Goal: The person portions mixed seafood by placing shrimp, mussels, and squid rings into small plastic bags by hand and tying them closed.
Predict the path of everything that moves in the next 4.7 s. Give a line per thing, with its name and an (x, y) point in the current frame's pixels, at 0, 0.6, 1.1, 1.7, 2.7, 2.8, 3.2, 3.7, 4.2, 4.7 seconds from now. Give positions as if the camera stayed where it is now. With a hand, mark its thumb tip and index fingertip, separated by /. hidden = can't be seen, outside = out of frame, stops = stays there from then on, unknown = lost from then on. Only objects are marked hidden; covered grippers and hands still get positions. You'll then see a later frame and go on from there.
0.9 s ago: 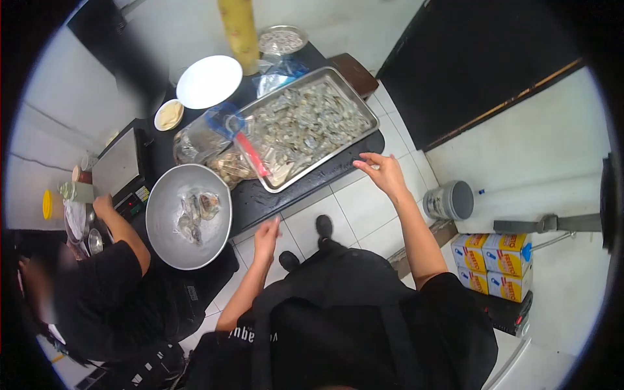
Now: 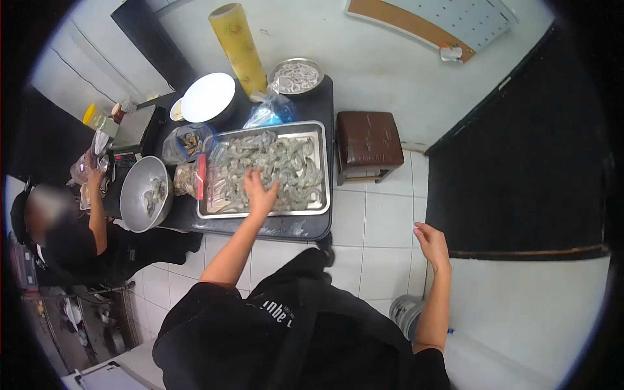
metal bowl of squid rings: (296, 77) (296, 77) (296, 77) (293, 76) (291, 93) stops
blue and clear pack of plastic bags: (270, 112) (270, 112) (247, 109) (261, 99) (253, 112) stops
left hand: (279, 183)/(262, 168) (289, 103)/(275, 79) (242, 105)/(240, 103) (262, 95)/(257, 89) (292, 201)/(290, 208) (289, 201)/(282, 209) (270, 271)/(261, 216) outside/(318, 383) outside outside
right hand: (417, 230)/(418, 225) (402, 164)/(401, 165) (320, 77)/(322, 85) (315, 66)/(314, 59) (324, 101)/(329, 101) (322, 109)/(321, 100) (243, 157)/(250, 182) (273, 323)/(286, 322) (286, 389)/(286, 383) (246, 386)/(252, 382)

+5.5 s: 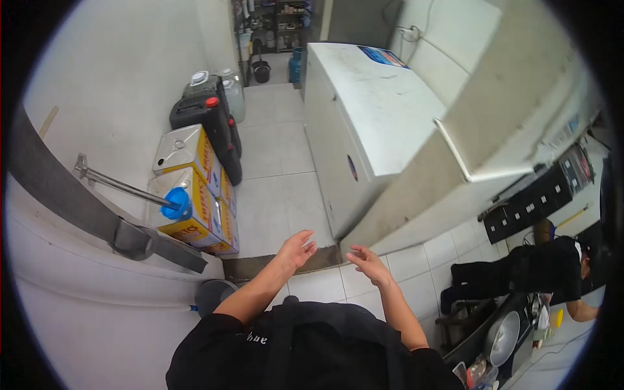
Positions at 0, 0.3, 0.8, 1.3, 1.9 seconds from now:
left hand: (311, 232)/(308, 231) (275, 186)/(269, 183) (266, 97)/(270, 103) (241, 76)/(240, 80) (239, 30)/(234, 33)
right hand: (348, 256)/(350, 249) (330, 190)/(328, 185) (304, 67)/(306, 68) outside (295, 21)/(298, 21)

